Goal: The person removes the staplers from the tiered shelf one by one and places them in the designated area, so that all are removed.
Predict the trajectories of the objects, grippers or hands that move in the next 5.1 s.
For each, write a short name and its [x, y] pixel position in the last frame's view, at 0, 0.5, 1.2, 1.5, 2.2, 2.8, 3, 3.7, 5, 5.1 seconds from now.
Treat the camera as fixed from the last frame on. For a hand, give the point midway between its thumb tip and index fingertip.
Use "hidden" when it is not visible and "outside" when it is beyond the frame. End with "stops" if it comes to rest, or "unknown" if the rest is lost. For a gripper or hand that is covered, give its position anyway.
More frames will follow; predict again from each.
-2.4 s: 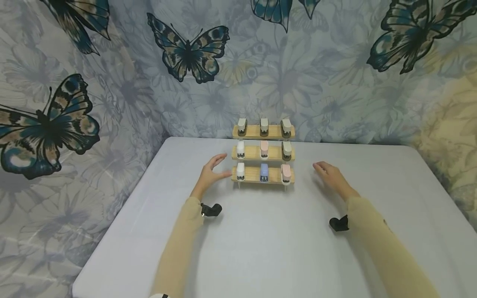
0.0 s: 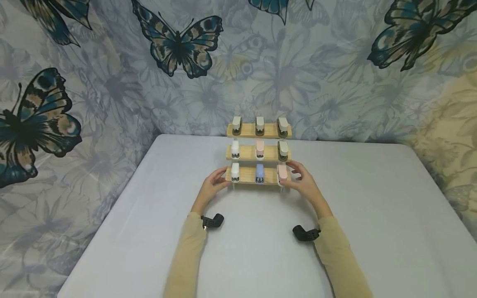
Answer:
pink mini stapler: [282, 173] [283, 173] [283, 173] [282, 173] [284, 174] [289, 174] [292, 175] [300, 174] [308, 178] [308, 178]
right hand: [292, 171] [290, 172] [289, 173] [289, 172] [292, 174] [296, 173] [299, 173] [308, 173] [314, 177] [314, 178]

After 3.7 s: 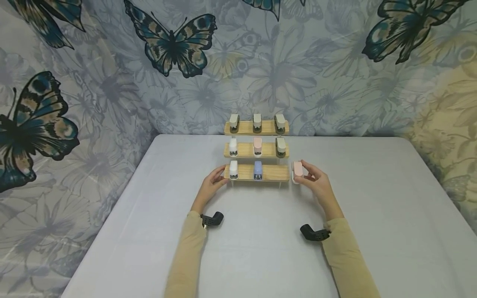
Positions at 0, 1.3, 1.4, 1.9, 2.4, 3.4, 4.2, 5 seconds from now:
pink mini stapler: [297, 171] [305, 174] stops
right hand: [305, 169] [311, 173] stops

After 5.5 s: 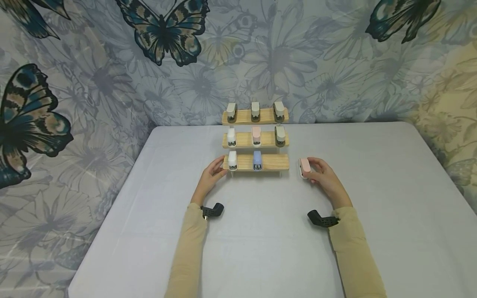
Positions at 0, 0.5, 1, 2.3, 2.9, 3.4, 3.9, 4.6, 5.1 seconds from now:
right hand: [312, 166] [311, 167] [311, 167] [321, 151] [314, 148] [295, 157] [284, 162] [278, 162] [273, 162]

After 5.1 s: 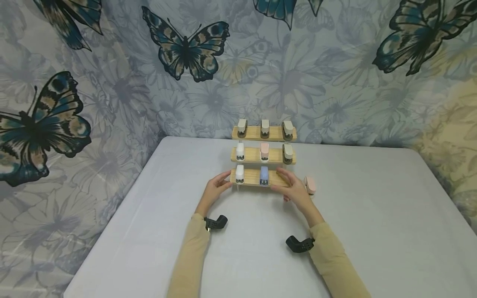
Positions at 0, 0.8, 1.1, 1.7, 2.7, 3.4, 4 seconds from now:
right hand: [281, 177] [277, 176] [276, 176] stops

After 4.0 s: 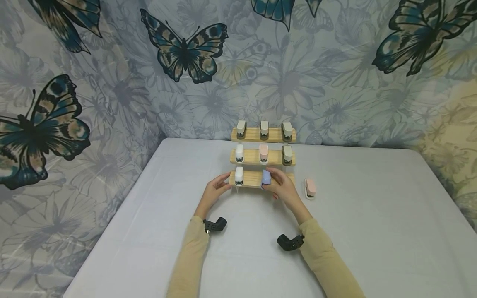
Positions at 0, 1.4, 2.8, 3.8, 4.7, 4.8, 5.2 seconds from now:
blue mini stapler: [266, 178] [271, 179] [283, 182] [299, 180] [310, 179] [312, 179] [320, 177]
right hand: [271, 177] [277, 178] [289, 180] [305, 178] [318, 177] [319, 177] [327, 175]

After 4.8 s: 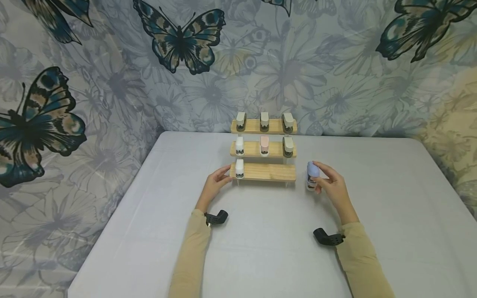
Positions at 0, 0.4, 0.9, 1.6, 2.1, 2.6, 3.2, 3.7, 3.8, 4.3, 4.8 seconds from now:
blue mini stapler: [313, 171] [321, 169] [324, 171] [331, 173] [333, 175] [336, 177] [335, 180] stops
right hand: [321, 169] [329, 167] [333, 168] [339, 170] [342, 172] [344, 174] [343, 176] [341, 176] [341, 177] stops

